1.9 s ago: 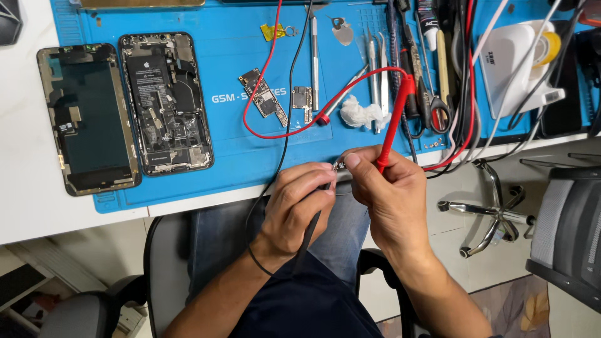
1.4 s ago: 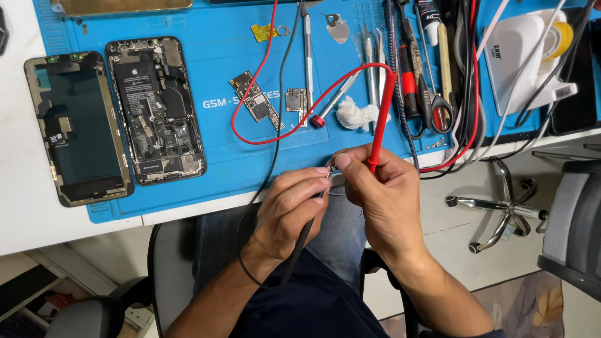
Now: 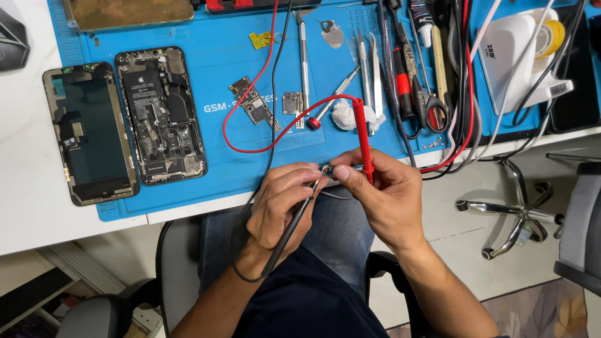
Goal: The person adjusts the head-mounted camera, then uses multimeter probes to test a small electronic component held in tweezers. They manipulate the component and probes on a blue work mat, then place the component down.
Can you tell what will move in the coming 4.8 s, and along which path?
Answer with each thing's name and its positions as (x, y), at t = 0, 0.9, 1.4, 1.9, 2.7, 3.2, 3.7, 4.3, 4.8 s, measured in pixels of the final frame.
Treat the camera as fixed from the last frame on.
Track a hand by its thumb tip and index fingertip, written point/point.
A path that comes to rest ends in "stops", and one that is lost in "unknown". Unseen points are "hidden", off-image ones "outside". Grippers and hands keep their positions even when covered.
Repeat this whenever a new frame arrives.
red multimeter probe: (363, 143) (357, 143) (356, 144) (357, 144) (358, 144) (356, 144) (357, 140) (375, 149) (388, 158)
black multimeter probe: (289, 230) (292, 232) (298, 236) (302, 232) (295, 230) (298, 231) (285, 228) (289, 233) (287, 240)
small connector on a thin grey cable: (328, 170) (327, 170) (327, 169) (326, 168) (327, 168) (325, 168) (326, 166) (334, 185) (341, 188)
left hand: (327, 176)/(315, 188) (327, 178)/(317, 190) (329, 176)/(317, 191) (329, 173)/(319, 192) (326, 170)/(317, 191) (329, 170)/(317, 190) (325, 172)/(312, 193) (337, 191)/(317, 205) (340, 198)/(310, 211)
right hand: (331, 165)/(333, 159) (329, 163)/(328, 161) (327, 163)/(329, 163) (329, 163)/(331, 163) (329, 161)/(332, 162) (328, 164)/(331, 164) (329, 164)/(325, 152) (340, 180)/(337, 179) (350, 188)/(349, 193)

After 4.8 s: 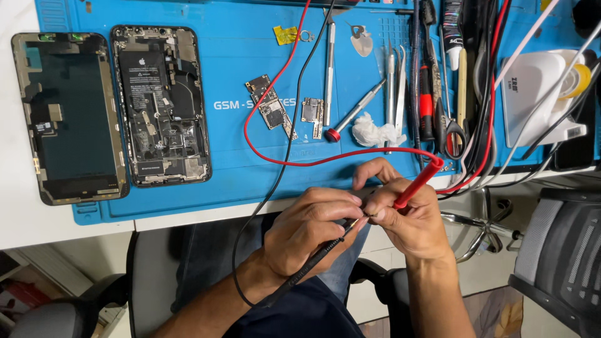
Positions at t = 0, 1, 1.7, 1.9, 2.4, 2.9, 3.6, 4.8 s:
red multimeter probe: (417, 185) (501, 160) (515, 224) (521, 236) (535, 263) (527, 261) (514, 263) (541, 279)
black multimeter probe: (308, 266) (306, 262) (293, 257) (286, 249) (286, 246) (291, 245) (288, 254) (290, 258)
small connector on a thin grey cable: (366, 212) (360, 208) (352, 201) (348, 198) (358, 201) (360, 199) (358, 207) (364, 213)
left hand: (366, 224)/(338, 237) (363, 215)/(342, 229) (351, 214)/(320, 224) (341, 214)/(309, 217) (347, 211)/(316, 215) (350, 209)/(318, 215) (351, 220)/(318, 227) (353, 223)/(322, 228)
right hand: (374, 211)/(368, 214) (441, 178)/(414, 156) (427, 214)/(417, 203) (425, 219)/(410, 209) (419, 224)/(409, 215) (417, 220)/(406, 214) (413, 226)/(402, 222) (425, 236)/(411, 229)

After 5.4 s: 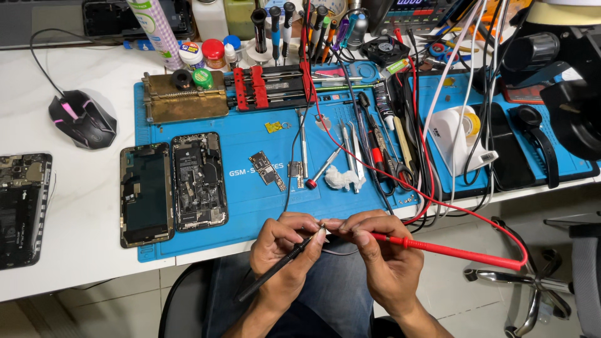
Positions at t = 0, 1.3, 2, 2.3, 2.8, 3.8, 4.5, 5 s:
red multimeter probe: (437, 249) (440, 252) (449, 258) stops
black multimeter probe: (276, 268) (274, 271) (277, 276) (277, 278) (277, 279) (273, 282) (276, 281) (277, 279)
left hand: (320, 237)/(297, 244) (319, 238)/(296, 247) (324, 243)/(300, 250) stops
right hand: (361, 235)/(354, 232) (357, 235)/(353, 233) (365, 240)/(359, 238) stops

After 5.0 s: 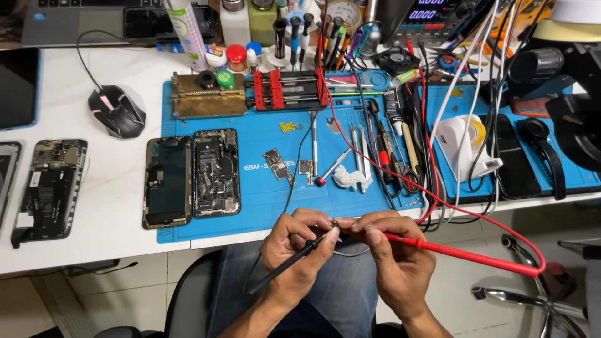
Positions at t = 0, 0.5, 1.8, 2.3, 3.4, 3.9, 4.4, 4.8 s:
red multimeter probe: (451, 252) (450, 253) (432, 285) (430, 273) (468, 271) (477, 282) (468, 310) outside
black multimeter probe: (287, 263) (287, 265) (294, 276) (300, 276) (273, 269) (276, 281) (277, 276) (286, 272)
small connector on a thin grey cable: (335, 223) (335, 224) (341, 229) (344, 235) (344, 258) (351, 289) (349, 297) (342, 308)
left hand: (334, 234)/(311, 241) (333, 236)/(311, 243) (337, 240)/(315, 249) (341, 246)/(319, 250) (330, 258)/(300, 256) (337, 283)/(304, 271) (335, 289)/(307, 272) (330, 295)/(313, 273)
right hand: (372, 232)/(366, 232) (372, 235)/(369, 232) (363, 230)/(354, 224) (357, 237)/(359, 229) (392, 240)/(386, 218) (380, 290)/(379, 285) (370, 302)/(368, 297) (370, 323)/(379, 314)

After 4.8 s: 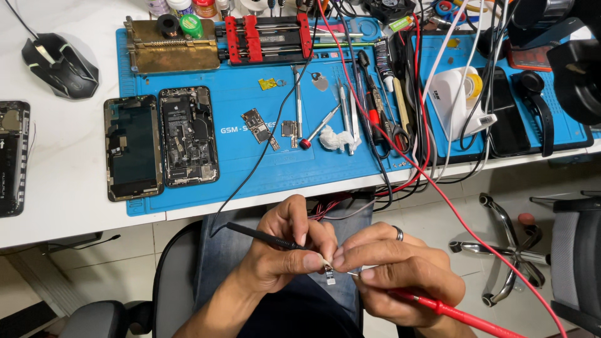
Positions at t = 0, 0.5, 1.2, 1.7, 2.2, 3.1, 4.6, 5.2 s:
red multimeter probe: (451, 313) (428, 319) hidden hidden hidden (423, 297) (427, 305) (447, 285)
black multimeter probe: (269, 239) (269, 239) (264, 236) (265, 236) (268, 234) (267, 224) (273, 219) (269, 233)
small connector on a thin grey cable: (330, 274) (323, 276) (325, 274) (322, 272) (323, 270) (331, 235) (335, 237) (342, 221)
left hand: (317, 262)/(298, 239) (317, 262)/(298, 241) (316, 259)/(292, 237) (315, 259)/(293, 238) (318, 257)/(296, 236) (321, 230)/(295, 221) (324, 231)/(301, 218) (323, 232)/(309, 221)
right hand: (359, 288)/(369, 279) (353, 291)/(369, 291) (346, 302)/(354, 296) (348, 295)/(359, 292) (347, 294)/(355, 292) (354, 243)/(354, 256) (357, 243)/(361, 262) (364, 228)/(370, 240)

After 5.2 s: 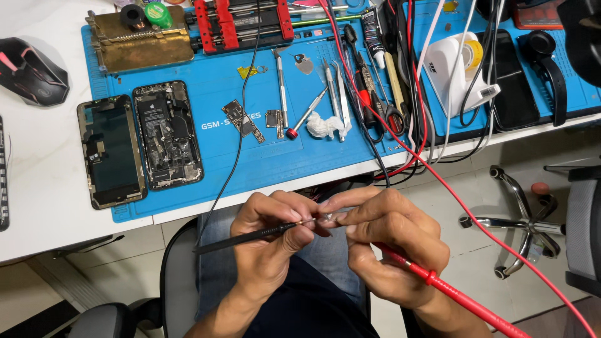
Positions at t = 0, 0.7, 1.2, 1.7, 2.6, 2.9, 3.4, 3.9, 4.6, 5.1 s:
red multimeter probe: (441, 285) (435, 300) (397, 311) (394, 313) (399, 309) (400, 308) (413, 298) (432, 267) (433, 260) (428, 270)
black multimeter probe: (249, 237) (261, 211) (256, 212) (255, 213) (263, 209) (261, 209) (256, 213) (244, 225) (242, 233) (238, 230)
small connector on a thin grey cable: (327, 219) (313, 231) (312, 244) (318, 243) (321, 241) (321, 241) (323, 232) (328, 220) (326, 219) (321, 220)
left hand: (307, 232)/(293, 221) (286, 228)/(289, 219) (286, 240)/(288, 228) (291, 241)/(291, 228) (291, 235)/(293, 225) (291, 236)/(293, 224) (296, 233)/(291, 223) (311, 232)/(301, 220) (315, 237)/(302, 224) (308, 233)/(295, 221)
right hand: (352, 225)/(357, 239) (352, 242)/(349, 257) (337, 259)/(339, 274) (340, 257)/(341, 273) (344, 251)/(344, 267) (344, 247)/(347, 271) (344, 242)/(346, 255) (352, 224)/(359, 235) (348, 217)/(355, 231) (340, 229)/(350, 234)

